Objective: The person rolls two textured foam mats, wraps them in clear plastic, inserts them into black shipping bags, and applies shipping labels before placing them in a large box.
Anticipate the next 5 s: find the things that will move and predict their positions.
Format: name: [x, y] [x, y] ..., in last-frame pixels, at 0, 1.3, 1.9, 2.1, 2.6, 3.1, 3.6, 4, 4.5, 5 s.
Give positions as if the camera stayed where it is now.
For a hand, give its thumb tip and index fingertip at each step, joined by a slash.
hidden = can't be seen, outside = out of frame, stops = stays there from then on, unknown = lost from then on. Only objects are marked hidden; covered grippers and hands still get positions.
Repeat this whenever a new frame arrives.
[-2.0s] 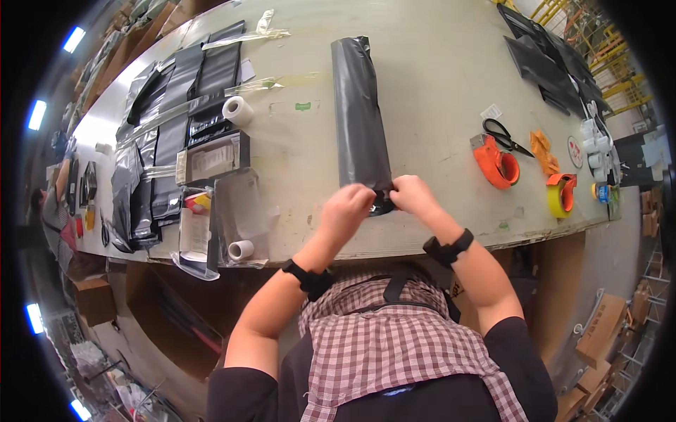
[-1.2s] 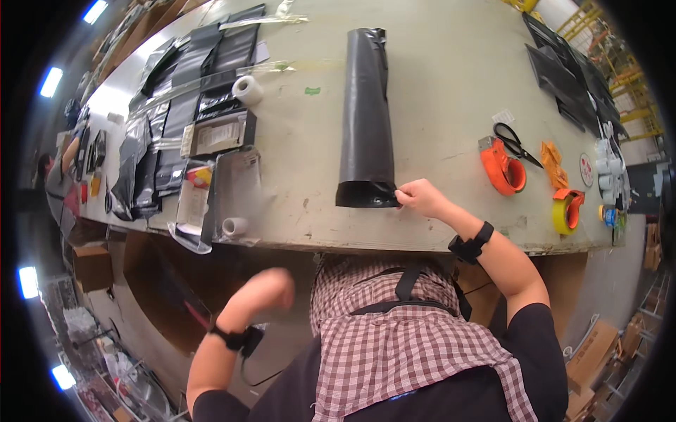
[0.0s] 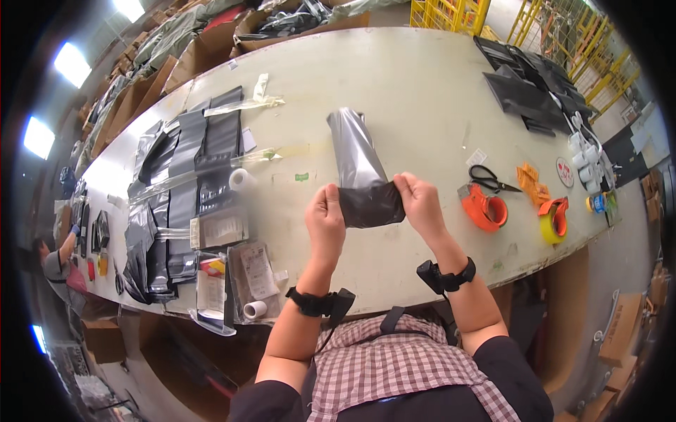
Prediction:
black shipping bag package: [360, 164] [369, 223] stops
white shipping label: [257, 270] [263, 270] [362, 230] [361, 232] [358, 235] [356, 230] [341, 233] [338, 229] [382, 258] [371, 213]
left hand: [333, 183]/[342, 195] [265, 250]/[261, 253] [344, 270]/[347, 269] [347, 268]/[348, 270] [347, 270]/[348, 270] [347, 263]/[343, 267] [350, 264]/[347, 269] [354, 267]/[351, 270] [306, 305]/[308, 304] [244, 363]/[239, 361]
right hand: [398, 174]/[407, 188] [399, 263]/[395, 253] [360, 210]/[359, 210] [356, 213]/[356, 212] [351, 216]/[352, 214] [353, 267]/[354, 258] [358, 262]/[355, 262] [355, 259]/[352, 262] [396, 228]/[392, 235] [389, 241]/[394, 238]

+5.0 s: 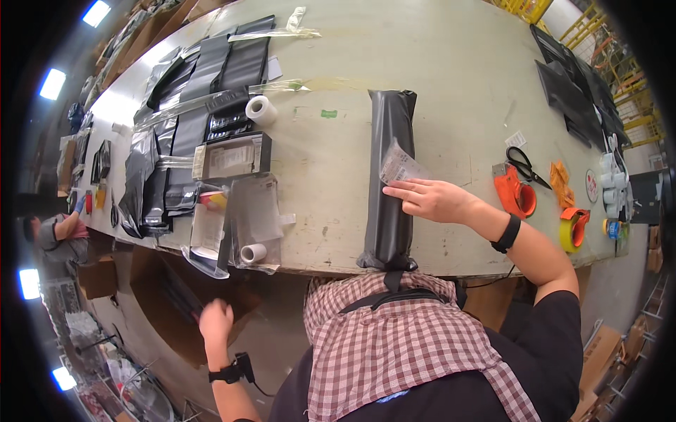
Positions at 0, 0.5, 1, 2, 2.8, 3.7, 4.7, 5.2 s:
black shipping bag package: [391, 177] [391, 177] [391, 177] [391, 177] [391, 177] [394, 168] [383, 234] [383, 234]
white shipping label: [400, 169] [402, 174] [415, 166] [408, 152] [401, 157] [381, 240] stops
orange tape dispenser: [513, 191] [513, 191] [513, 191] [513, 191] [513, 191] [513, 191] [470, 218] [402, 324]
left hand: [232, 309]/[228, 306] [389, 145]/[373, 144] [388, 166]/[386, 162] [372, 148]/[367, 152] [379, 170]/[361, 144] [367, 228]/[380, 202] [375, 249]/[340, 215] [353, 290]/[356, 284]
right hand: [412, 202]/[418, 200] [414, 204]/[412, 175] [412, 184]/[420, 188] [429, 158]/[434, 166] [418, 172]/[422, 165] [417, 226]/[409, 200] [464, 242]/[473, 229] [423, 338]/[427, 315]

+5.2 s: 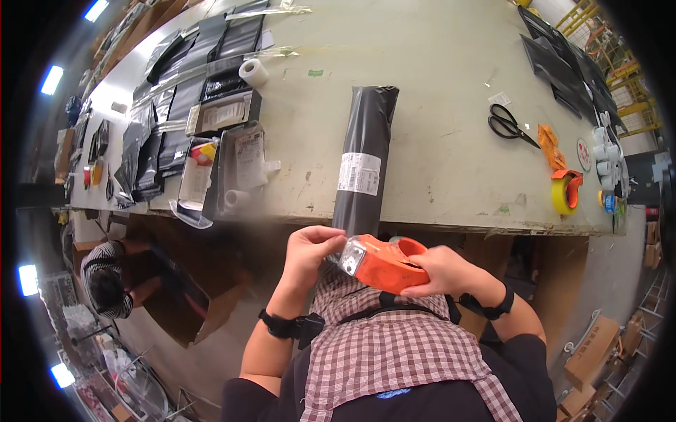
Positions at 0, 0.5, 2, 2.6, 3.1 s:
black shipping bag package: [362, 174] [362, 174] [324, 165] [398, 187] hidden
orange tape dispenser: [386, 265] [402, 259] [487, 179] stops
left hand: [334, 232]/[338, 227] [336, 239]/[319, 222] [307, 230]/[331, 232] [378, 165]/[404, 183] [345, 109]/[352, 97]
right hand: [411, 288]/[415, 264] [404, 262]/[421, 257] [439, 207]/[454, 187] [454, 270]/[431, 255] outside

